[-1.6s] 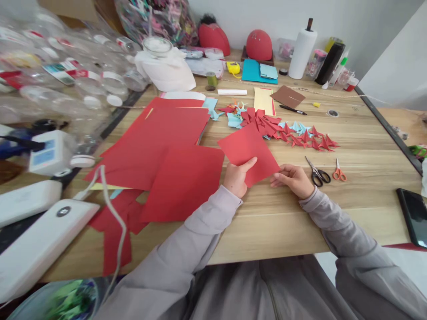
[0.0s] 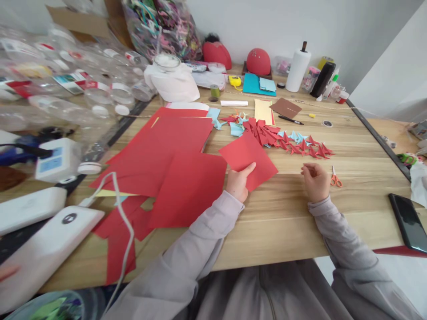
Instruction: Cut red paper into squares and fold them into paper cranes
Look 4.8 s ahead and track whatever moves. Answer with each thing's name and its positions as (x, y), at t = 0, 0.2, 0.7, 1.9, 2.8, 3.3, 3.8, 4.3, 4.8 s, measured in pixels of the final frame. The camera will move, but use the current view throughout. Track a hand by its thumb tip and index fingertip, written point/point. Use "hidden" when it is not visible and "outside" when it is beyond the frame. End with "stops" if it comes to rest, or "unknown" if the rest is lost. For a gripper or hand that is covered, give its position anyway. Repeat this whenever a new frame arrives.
small red paper square: (249, 159) (248, 159) (247, 157) (262, 165) (250, 162) (247, 161) (247, 161) (250, 163) (249, 159)
orange-handled scissors: (335, 178) (335, 178) (336, 177) hidden (282, 171) stops
left hand: (257, 161)/(249, 156) (256, 161)/(247, 155) (255, 159)/(246, 153) (269, 170)/(265, 163) (254, 162)/(252, 158) (250, 161)/(250, 158) (251, 162)/(250, 158) (255, 162)/(252, 158) (259, 162)/(251, 154)
right hand: (304, 167)/(304, 165) (324, 175)/(322, 168) (331, 180)/(331, 180) (276, 185)/(272, 177) (291, 173)/(277, 181) (291, 180)/(275, 190) (292, 180)/(275, 189) (293, 178)/(275, 182) (292, 179)/(270, 176)

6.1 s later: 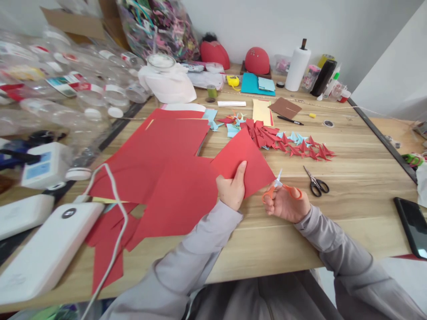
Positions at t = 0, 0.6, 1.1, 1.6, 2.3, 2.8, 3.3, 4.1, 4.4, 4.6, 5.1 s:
small red paper square: (243, 164) (244, 162) (231, 157) (236, 161) (248, 167) (247, 170) (246, 171) (249, 172) (244, 169) (240, 166) (237, 164)
orange-handled scissors: (278, 184) (280, 183) (308, 169) (280, 185) (281, 186) (281, 188) (281, 186) (283, 184) (296, 177) (298, 171) (283, 188)
left hand: (244, 162)/(240, 161) (245, 161)/(240, 161) (236, 156)/(228, 154) (240, 156)/(236, 155) (252, 163)/(246, 156) (252, 164)/(248, 156) (252, 164)/(246, 158) (250, 164)/(247, 161) (246, 163)/(241, 160) (244, 159)/(237, 154) (244, 158)/(236, 154)
right hand: (292, 189)/(271, 191) (296, 186)/(274, 189) (318, 175)/(296, 174) (297, 190)/(275, 195) (296, 187)/(274, 196) (294, 191)/(268, 186) (296, 187)/(277, 198) (298, 186)/(278, 195) (314, 177)/(292, 183) (317, 175)/(294, 178) (299, 192)/(282, 198)

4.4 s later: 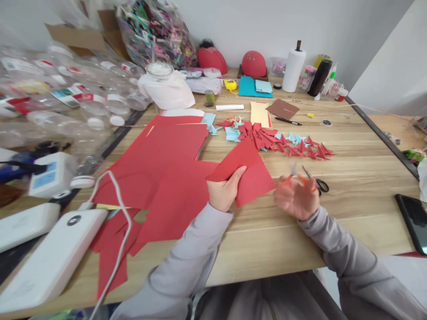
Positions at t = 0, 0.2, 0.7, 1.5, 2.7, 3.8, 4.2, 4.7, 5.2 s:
small red paper square: (242, 172) (238, 168) (235, 167) (250, 177) (248, 176) (247, 176) (252, 179) stops
orange-handled scissors: (294, 177) (296, 171) (281, 189) (282, 187) (284, 187) (281, 188) (282, 185) stops
left hand: (244, 165)/(239, 162) (241, 162)/(235, 157) (242, 161)/(234, 156) (256, 171)/(251, 164) (255, 169)/(249, 162) (254, 170)/(247, 160) (258, 173)/(250, 162) (260, 173)/(254, 166) (257, 172)/(251, 164)
right hand: (311, 177)/(290, 184) (314, 175)/(292, 178) (297, 192)/(280, 199) (297, 183)/(281, 198) (304, 185)/(282, 200) (299, 187)/(275, 195) (297, 181)/(278, 196) (293, 177)/(279, 193) (294, 176)/(279, 191)

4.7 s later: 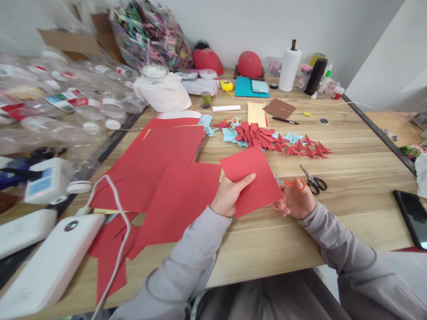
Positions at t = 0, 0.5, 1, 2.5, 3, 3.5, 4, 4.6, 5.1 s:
right hand: (291, 176)/(277, 192) (292, 175)/(277, 190) (292, 168)/(279, 186) (290, 175)/(273, 180) (290, 191)/(272, 184) (296, 183)/(277, 180) (299, 180)/(284, 192) (298, 178)/(278, 182) (298, 181)/(272, 183)

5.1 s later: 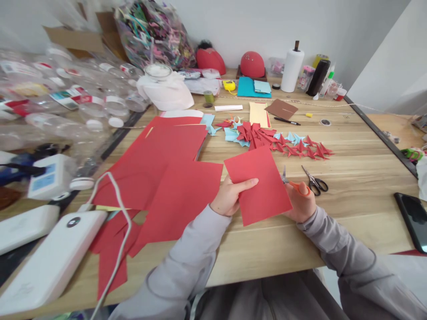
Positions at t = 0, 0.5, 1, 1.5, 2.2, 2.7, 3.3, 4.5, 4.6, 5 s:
small red paper square: (258, 184) (263, 195) (262, 194) (263, 194) (261, 193) (263, 195) (263, 195) (267, 201) (267, 200) (264, 198)
orange-handled scissors: (286, 181) (286, 183) (286, 181) (287, 181) (286, 181) (287, 180) (288, 181) (287, 180) (286, 180) (296, 171)
left hand: (260, 179)/(255, 168) (259, 177)/(257, 172) (260, 177)/(255, 171) (260, 177)/(256, 173) (259, 177)/(255, 172) (261, 179)/(259, 173) (261, 178)/(259, 172) (260, 178)/(257, 180) (261, 178)/(257, 181) (256, 175)/(253, 179)
right hand: (300, 181)/(273, 183) (294, 181)/(271, 176) (296, 180)/(273, 180) (297, 183)/(275, 183) (297, 186)/(274, 182) (299, 180)/(273, 183) (295, 182)/(271, 180) (297, 180)/(275, 184) (297, 180)/(278, 186) (312, 172)/(293, 174)

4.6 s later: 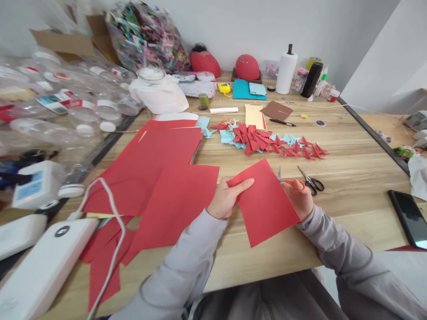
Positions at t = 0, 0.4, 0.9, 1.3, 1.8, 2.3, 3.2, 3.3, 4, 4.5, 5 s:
small red paper square: (264, 202) (260, 200) (245, 165) (263, 165) (259, 177) (238, 164) (245, 161) (245, 161) (247, 168) stops
orange-handled scissors: (282, 180) (291, 171) (293, 167) (286, 172) (282, 179) (272, 187) (283, 180) (281, 180) (279, 183) stops
left hand: (257, 180)/(253, 183) (252, 177)/(249, 180) (234, 166)/(235, 171) (255, 186)/(260, 174) (263, 183)/(260, 176) (244, 167)/(238, 164) (257, 180)/(248, 167) (256, 181)/(249, 168) (255, 179)/(249, 170) (258, 176)/(252, 177) (261, 180)/(253, 179)
right hand: (292, 181)/(274, 187) (307, 173)/(289, 175) (297, 169)/(290, 170) (278, 181)/(286, 167) (275, 185)/(281, 170) (278, 194)/(265, 193) (292, 181)/(270, 167) (292, 183)/(270, 172) (290, 191)/(265, 176) (288, 191)/(271, 184) (290, 194)/(270, 190)

